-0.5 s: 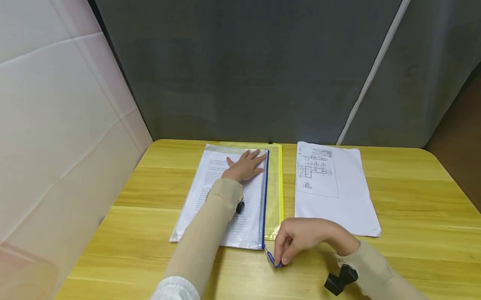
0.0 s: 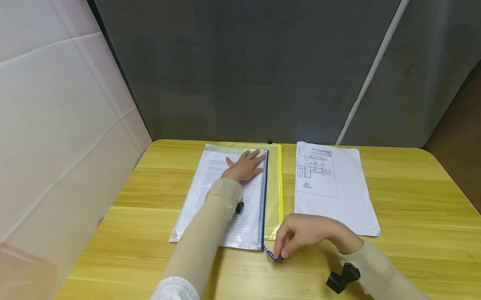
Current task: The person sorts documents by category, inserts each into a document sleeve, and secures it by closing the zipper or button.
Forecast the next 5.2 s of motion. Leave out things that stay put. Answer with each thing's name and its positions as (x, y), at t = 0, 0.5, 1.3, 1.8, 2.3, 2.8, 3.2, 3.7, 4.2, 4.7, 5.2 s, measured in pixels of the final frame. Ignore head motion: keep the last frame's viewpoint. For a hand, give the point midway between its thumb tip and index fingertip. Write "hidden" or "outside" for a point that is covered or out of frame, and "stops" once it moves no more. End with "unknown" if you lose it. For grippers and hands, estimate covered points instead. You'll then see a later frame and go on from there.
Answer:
right hand: (269, 257) (264, 240) (265, 228) (267, 227) (269, 226) (271, 225) (275, 223) (295, 213) (331, 202) (355, 194) (363, 197)

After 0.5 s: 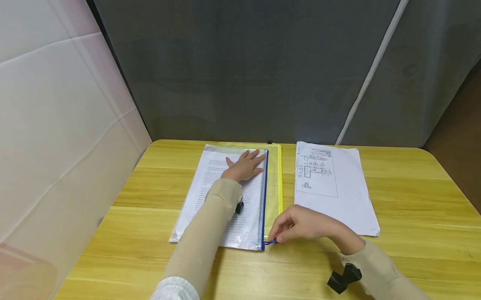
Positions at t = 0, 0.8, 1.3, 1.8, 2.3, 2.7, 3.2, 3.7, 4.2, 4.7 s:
right hand: (264, 240) (265, 228) (267, 227) (269, 226) (271, 225) (275, 223) (294, 213) (330, 202) (354, 194) (363, 197)

